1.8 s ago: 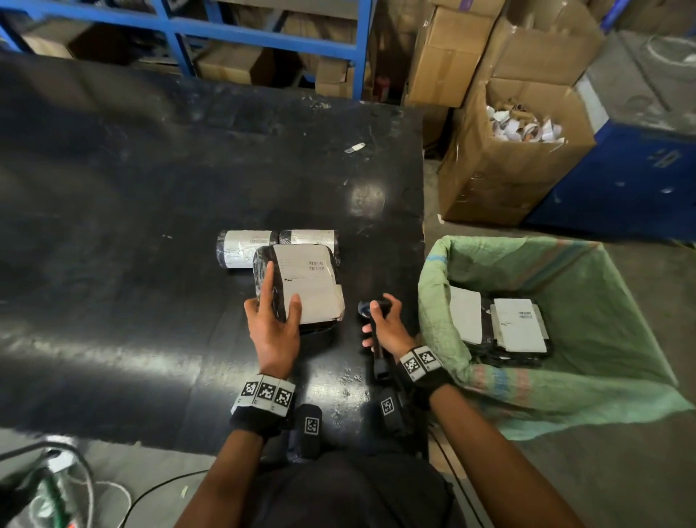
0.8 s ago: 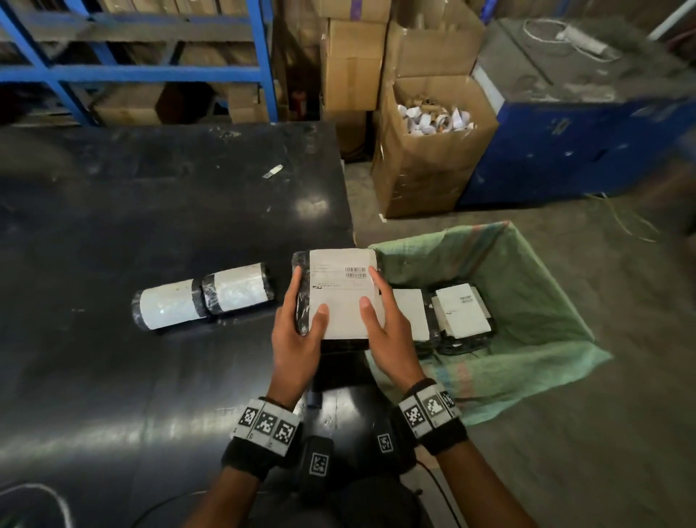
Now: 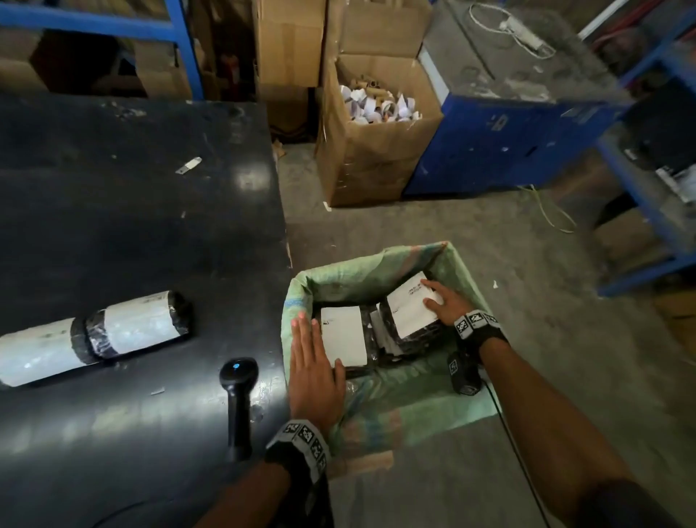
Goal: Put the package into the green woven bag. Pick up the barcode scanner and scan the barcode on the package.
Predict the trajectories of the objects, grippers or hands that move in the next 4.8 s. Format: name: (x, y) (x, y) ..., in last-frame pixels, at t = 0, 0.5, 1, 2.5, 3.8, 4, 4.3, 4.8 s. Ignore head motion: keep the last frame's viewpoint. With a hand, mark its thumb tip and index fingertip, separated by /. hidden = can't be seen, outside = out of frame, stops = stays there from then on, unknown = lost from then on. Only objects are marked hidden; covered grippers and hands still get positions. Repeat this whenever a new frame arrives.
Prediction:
flat black-wrapped package with white label: (411, 309) (395, 317) (397, 325) stops
cylindrical black-wrapped package with white label: (41, 352) (41, 352) (41, 352) (91, 392) (71, 480) (133, 474) (232, 445) (381, 329)
black handheld barcode scanner: (238, 400) (238, 400) (238, 400) (178, 429) (218, 428) stops
left hand: (336, 358)/(311, 321) (338, 355)/(318, 318) (129, 347)/(103, 305) (110, 423)/(42, 390) (96, 514)/(27, 472) (143, 515)/(101, 447) (227, 484)/(206, 408) (338, 372)/(316, 329)
right hand: (423, 301)/(418, 282) (408, 318)/(406, 302) (263, 332)/(274, 312) (135, 423)/(122, 391) (210, 396)/(227, 358) (203, 484)/(195, 390) (264, 476)/(257, 391) (406, 354)/(390, 304)

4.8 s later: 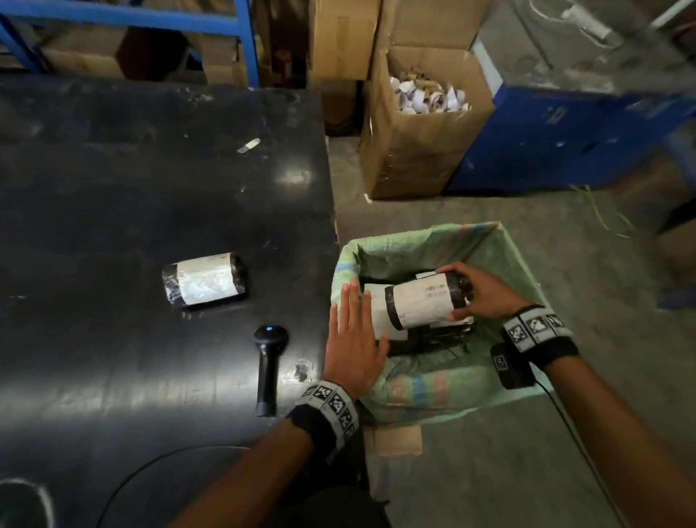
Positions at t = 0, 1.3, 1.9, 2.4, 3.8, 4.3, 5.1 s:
cylindrical black-wrapped package with white label: (426, 299) (391, 283) stops
cylindrical black-wrapped package with white label: (204, 280) (204, 280) (195, 299) (208, 317) (233, 364) (421, 343) (444, 277)
black handheld barcode scanner: (269, 363) (269, 363) (284, 344) (290, 348) (273, 352) stops
left hand: (384, 333)/(364, 293) (190, 304)/(165, 244) (192, 333)/(166, 293) (208, 356)/(176, 320) (218, 408)/(195, 349) (363, 376)/(354, 311) (390, 338)/(365, 297)
right hand: (450, 324)/(437, 276) (263, 335)/(293, 310) (284, 317)/(281, 302) (297, 316)/(288, 290) (274, 402)/(280, 315) (441, 378)/(428, 315) (461, 284)/(455, 261)

